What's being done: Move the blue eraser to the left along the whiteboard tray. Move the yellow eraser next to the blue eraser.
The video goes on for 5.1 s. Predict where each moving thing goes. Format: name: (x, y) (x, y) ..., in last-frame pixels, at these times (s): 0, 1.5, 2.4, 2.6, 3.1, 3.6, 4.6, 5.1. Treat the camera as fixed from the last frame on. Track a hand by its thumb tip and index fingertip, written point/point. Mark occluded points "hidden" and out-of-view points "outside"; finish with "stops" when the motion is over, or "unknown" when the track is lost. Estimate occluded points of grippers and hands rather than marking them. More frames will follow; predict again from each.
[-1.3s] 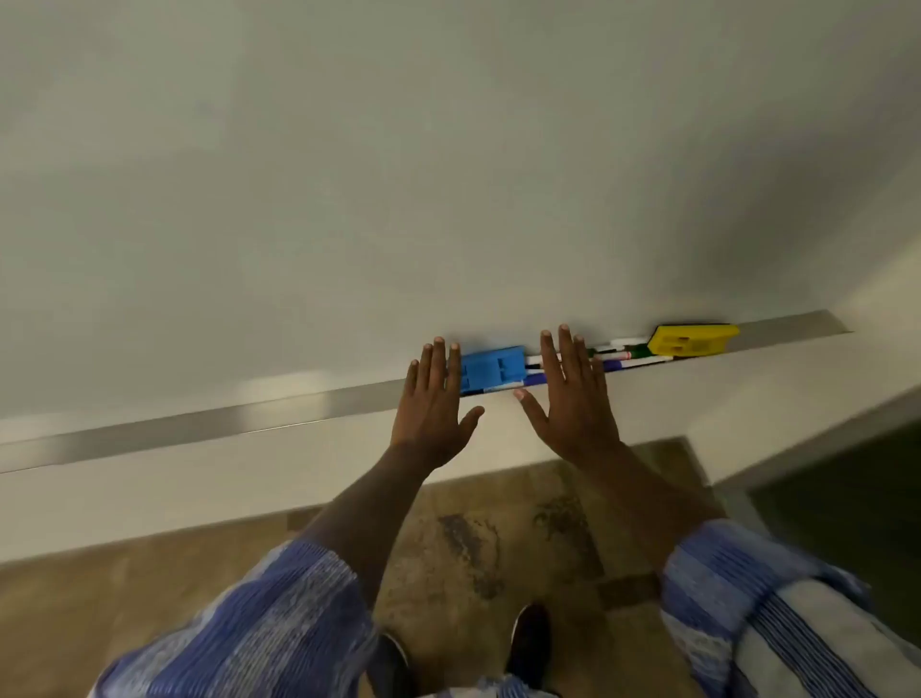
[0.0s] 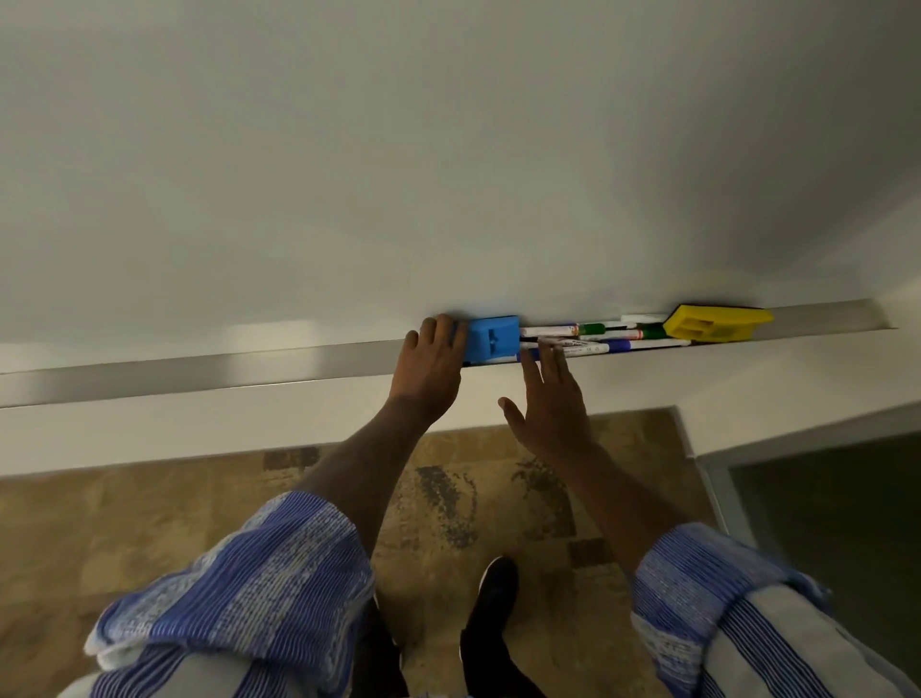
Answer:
blue eraser: (478, 340) (179, 370) (130, 374) (127, 373) (119, 374) stops
left hand: (451, 370)/(455, 334) (132, 400)/(142, 353) (126, 411)/(131, 366) (136, 413)/(133, 366) (306, 412)/(290, 351) (488, 409)/(483, 342) (540, 408)/(539, 343) (540, 408)/(536, 343)
right hand: (500, 398)/(527, 349) (334, 414)/(361, 362) (332, 415)/(359, 362) (331, 414)/(359, 361) (361, 407)/(387, 356) (522, 377)/(554, 333) (705, 342)/(707, 312) (696, 325)/(707, 303)

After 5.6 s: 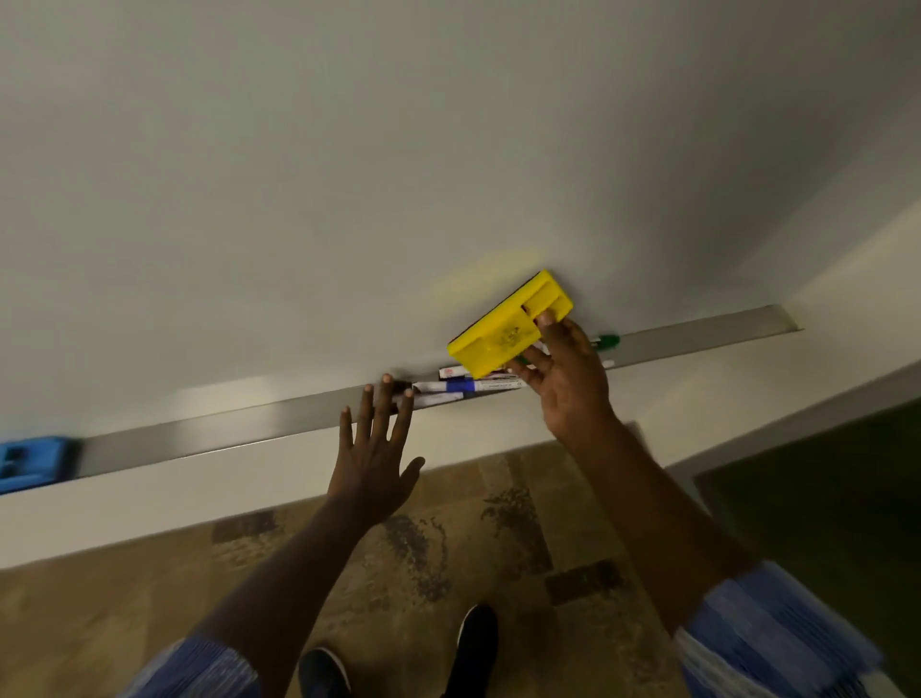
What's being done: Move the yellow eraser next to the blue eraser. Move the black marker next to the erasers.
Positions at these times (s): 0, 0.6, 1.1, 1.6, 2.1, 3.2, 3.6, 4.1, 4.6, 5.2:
yellow eraser: (509, 324) (305, 407) (133, 421) (128, 442) (118, 443) (61, 456) stops
left hand: (424, 458)/(403, 393) (271, 488)/(228, 437) (174, 509)/(111, 468) (121, 526)/(60, 485) (100, 529)/(42, 489) (48, 526)/outside (80, 516)/outside (276, 459)/(223, 408) (383, 435)/(363, 398) (382, 414)/(379, 409)
right hand: (543, 318)/(537, 312) (328, 348)/(293, 371) (122, 453)/(104, 398) (117, 474)/(96, 436) (125, 465)/(98, 448) (48, 516)/(54, 447) (73, 522)/(78, 446) (268, 468)/(277, 413) (427, 418)/(420, 394) (425, 402)/(422, 390)

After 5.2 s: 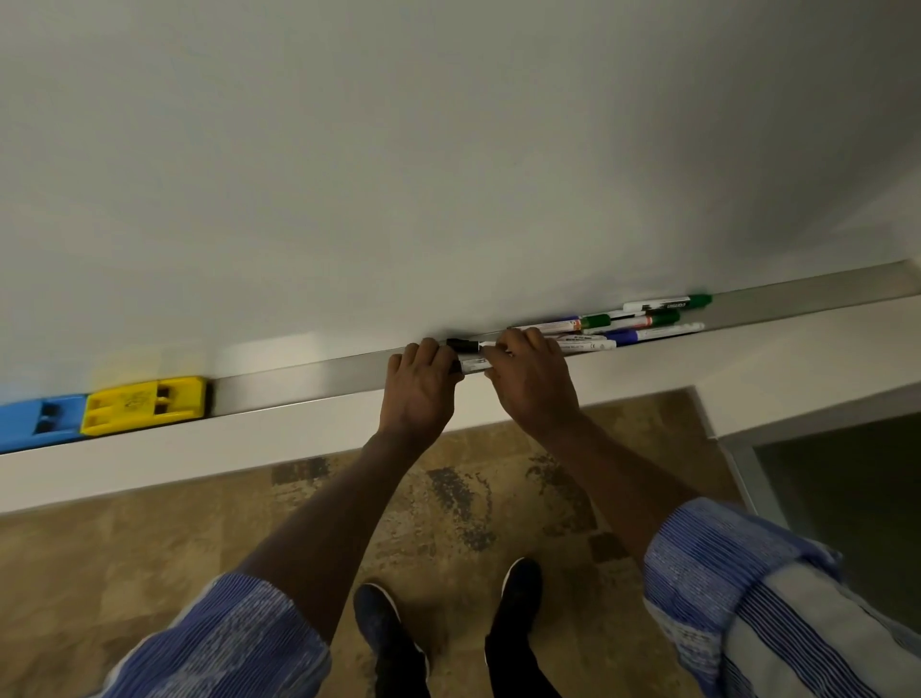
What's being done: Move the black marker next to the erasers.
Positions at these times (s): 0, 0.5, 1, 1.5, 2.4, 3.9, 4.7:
black-capped marker: (482, 361) (499, 327) (558, 305) (567, 308) (472, 348) (458, 349) (466, 348)
black-capped marker: (488, 345) (488, 345) (491, 353) (470, 363) (354, 382) (250, 402) (257, 401)
left hand: (450, 374)/(447, 368) (441, 356)/(437, 343) (465, 362)/(460, 358) (420, 372)/(424, 370) (306, 390)/(310, 385) (308, 416)/(293, 371) (397, 437)/(366, 372)
right hand: (496, 363)/(492, 350) (507, 338)/(509, 325) (544, 318)/(547, 308) (554, 316)/(548, 310) (478, 357)/(479, 330) (365, 373)/(366, 353) (478, 360)/(475, 350)

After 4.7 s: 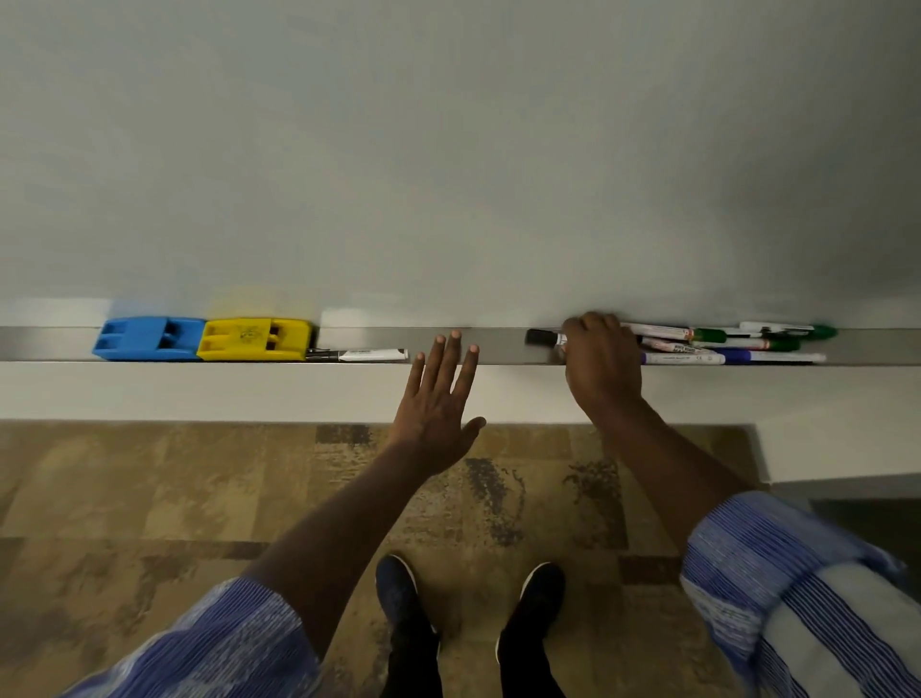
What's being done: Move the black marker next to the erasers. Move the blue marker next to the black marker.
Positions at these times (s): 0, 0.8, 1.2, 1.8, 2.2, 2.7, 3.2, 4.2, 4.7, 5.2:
black-capped marker: (573, 340) (367, 332) (356, 343) stops
black-capped marker: (669, 345) (669, 345) (669, 345) (669, 345) (669, 345) (669, 345) (669, 345) (600, 346) (616, 346) (632, 345)
left hand: (485, 416)/(468, 347) (374, 419)/(335, 364) (372, 417)/(334, 364) (384, 416)/(346, 364) (485, 409)/(461, 347) (577, 416)/(568, 347) (587, 417)/(574, 349) (595, 407)/(570, 351) (599, 399)/(593, 345) (612, 395)/(590, 344)
right hand: (580, 355)/(578, 344) (375, 336)/(371, 328) (374, 348)/(357, 339) (383, 346)/(374, 321) (501, 361)/(507, 331) (666, 361)/(677, 340) (693, 358)/(687, 351) (619, 369)/(620, 345) (594, 351)/(590, 347) (637, 356)/(638, 345)

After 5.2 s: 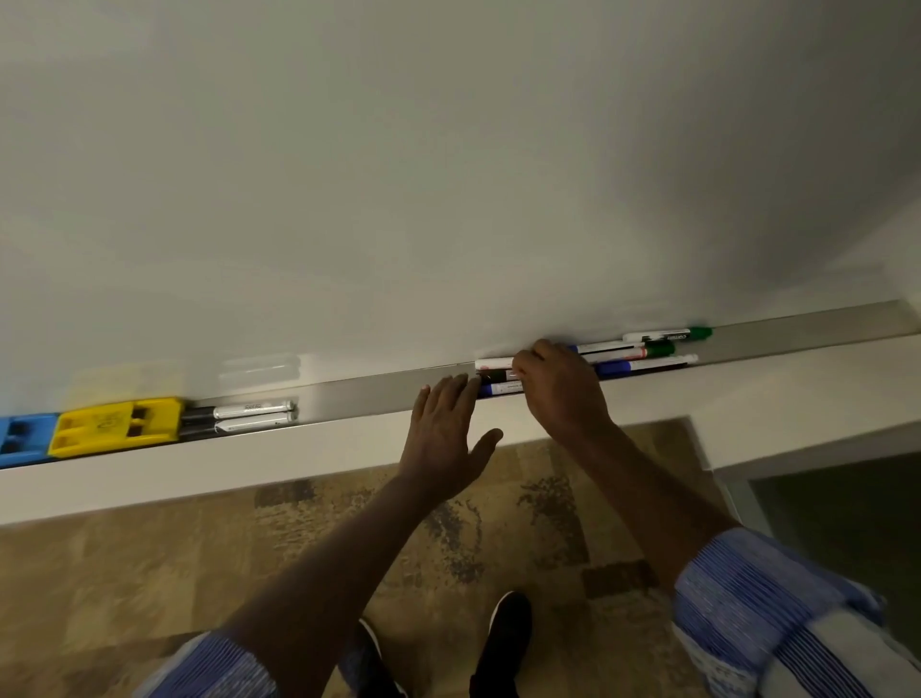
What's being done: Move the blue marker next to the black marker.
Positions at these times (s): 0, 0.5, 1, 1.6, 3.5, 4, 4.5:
black-capped marker: (515, 373) (506, 374) (505, 375) (514, 377) (231, 399) stops
left hand: (500, 427)/(476, 377) (506, 385)/(471, 353) (499, 384)/(470, 354) (486, 412)/(462, 371) unknown
right hand: (525, 382)/(524, 371) (523, 377)/(520, 369) (522, 378)/(510, 366) (518, 380)/(507, 369) (257, 418)/(271, 400) (286, 415)/(297, 388) (494, 405)/(498, 381)

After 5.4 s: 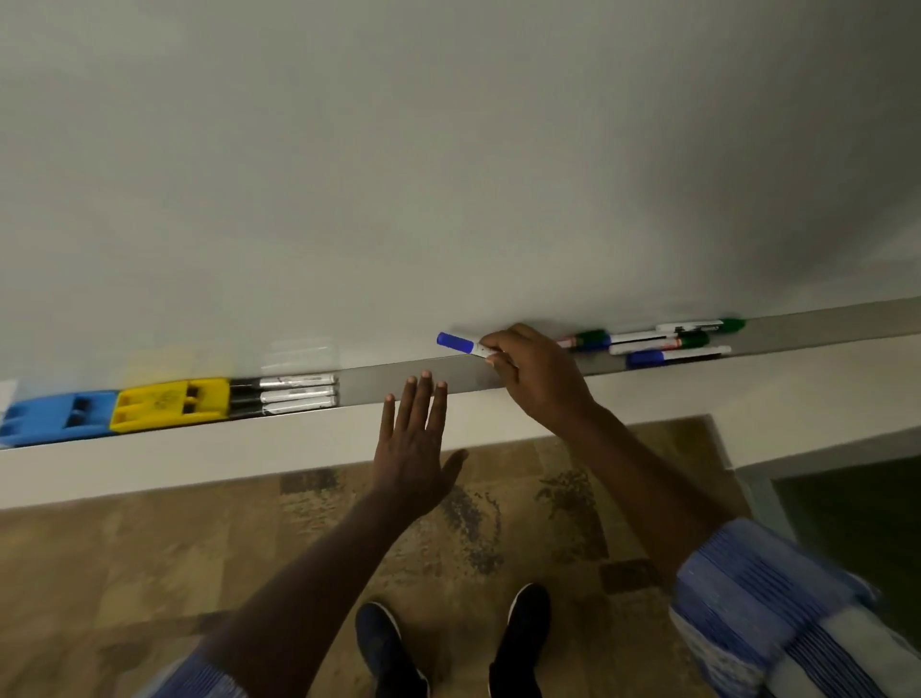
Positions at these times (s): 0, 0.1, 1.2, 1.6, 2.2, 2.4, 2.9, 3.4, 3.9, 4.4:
blue-capped marker: (482, 350) (451, 358) (372, 394) stops
blue-capped marker: (678, 354) (678, 354) (678, 354) (678, 354) (678, 354) (671, 353) (615, 364) (560, 369) (417, 369) (382, 376)
left hand: (469, 445)/(439, 382) (440, 448)/(409, 389) (360, 464)/(311, 409) (400, 459)/(364, 395) (471, 452)/(442, 387) (479, 452)/(450, 385) (478, 452)/(452, 384) (448, 453)/(418, 388) (365, 457)/(317, 399) (357, 459)/(310, 404)
right hand: (491, 356)/(488, 342) (462, 363)/(457, 347) (397, 397)/(386, 377) (474, 384)/(471, 360) (621, 368)/(621, 351) (655, 369)/(666, 351) (618, 378)/(617, 358) (558, 381)/(554, 365) (417, 381)/(406, 369) (376, 395)/(371, 376)

